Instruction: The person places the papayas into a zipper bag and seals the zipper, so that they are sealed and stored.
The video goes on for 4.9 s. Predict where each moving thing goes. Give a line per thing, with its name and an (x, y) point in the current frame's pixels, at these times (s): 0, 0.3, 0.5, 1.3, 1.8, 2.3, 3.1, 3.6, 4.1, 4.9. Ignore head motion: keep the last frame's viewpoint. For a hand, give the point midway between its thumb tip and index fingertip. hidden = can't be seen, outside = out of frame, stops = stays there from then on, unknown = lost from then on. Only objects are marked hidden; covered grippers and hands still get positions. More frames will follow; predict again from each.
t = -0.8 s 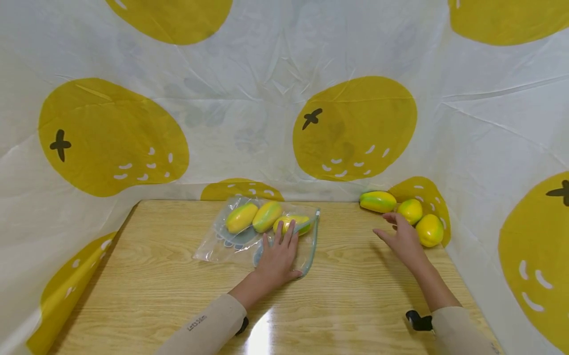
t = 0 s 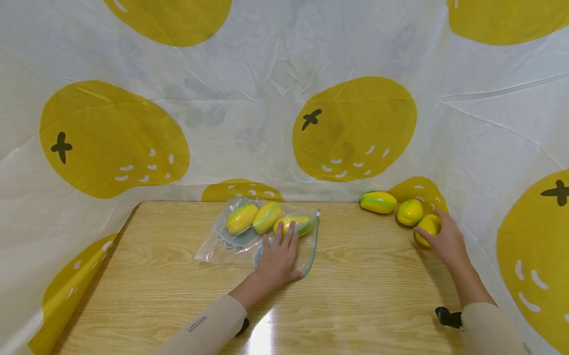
yellow-green papaya: (293, 226) (293, 226) (293, 226) (293, 226) (293, 226) (293, 226) (293, 226) (290, 221) (283, 222) (280, 222)
yellow-green papaya: (428, 230) (428, 228) (427, 228) (426, 231) (405, 223) (369, 223) (329, 237) (318, 239) (309, 239) (298, 242)
right hand: (435, 218) (430, 224) (430, 227) (432, 232) (412, 225) (376, 227) (341, 239) (331, 240) (325, 238) (316, 243)

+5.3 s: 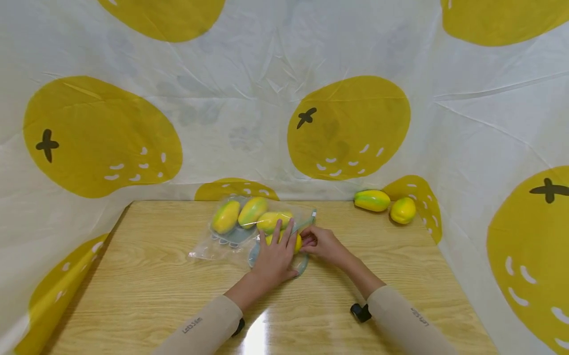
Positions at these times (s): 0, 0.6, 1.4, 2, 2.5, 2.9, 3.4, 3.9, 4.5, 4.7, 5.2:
yellow-green papaya: (372, 200) (372, 200) (372, 200) (372, 200) (370, 200) (364, 202) (361, 208) (362, 214) (351, 228) (344, 233) (325, 240)
right hand: (305, 245) (311, 245) (368, 209) (382, 196) (378, 198) (375, 201) (372, 209) (372, 216) (361, 229) (355, 234) (336, 241)

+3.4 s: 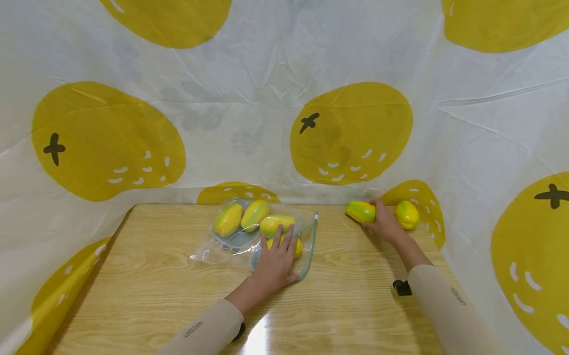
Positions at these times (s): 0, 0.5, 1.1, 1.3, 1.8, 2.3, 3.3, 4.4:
yellow-green papaya: (285, 246) (285, 246) (285, 246) (285, 246) (285, 246) (275, 247) (263, 248) (243, 246)
yellow-green papaya: (363, 212) (364, 219) (353, 233) (346, 237) (327, 245) (317, 246) (307, 249) (286, 244)
right hand: (374, 214) (374, 220) (363, 234) (357, 238) (338, 245) (327, 248) (323, 249) (307, 253)

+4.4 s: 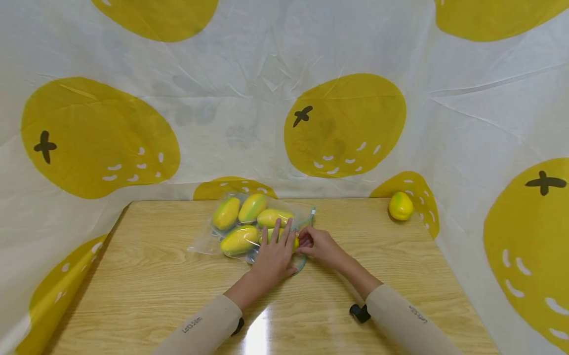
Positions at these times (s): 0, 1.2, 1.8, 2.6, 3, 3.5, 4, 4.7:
yellow-green papaya: (400, 206) (400, 206) (400, 206) (399, 204) (400, 204) (384, 208) (365, 214) (327, 239)
right hand: (303, 247) (376, 204) (407, 198) (408, 200) (408, 201) (393, 206) (374, 214) (336, 240)

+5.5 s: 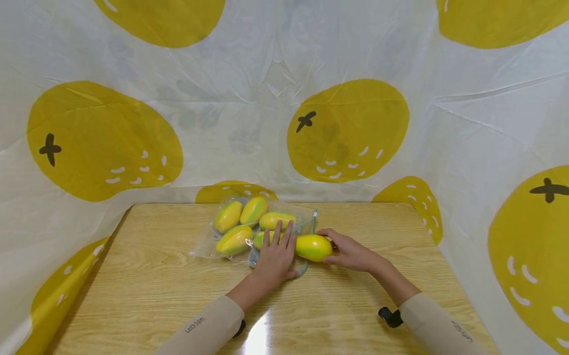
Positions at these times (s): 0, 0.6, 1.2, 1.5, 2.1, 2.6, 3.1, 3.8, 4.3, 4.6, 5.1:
yellow-green papaya: (235, 240) (223, 238) (219, 235) (223, 238) stops
yellow-green papaya: (271, 241) (258, 241) (253, 242) (258, 246) stops
yellow-green papaya: (313, 248) (301, 246) (294, 242) (291, 238) stops
right hand: (324, 248) (314, 246) (310, 241) (309, 237) (310, 235) (320, 222) (319, 219) (319, 215) (317, 210) stops

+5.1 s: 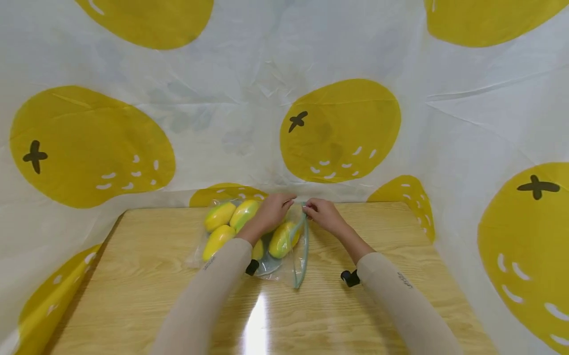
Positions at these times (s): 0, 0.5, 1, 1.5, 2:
right hand: (310, 211) (307, 209) (307, 213) (309, 225) (314, 241)

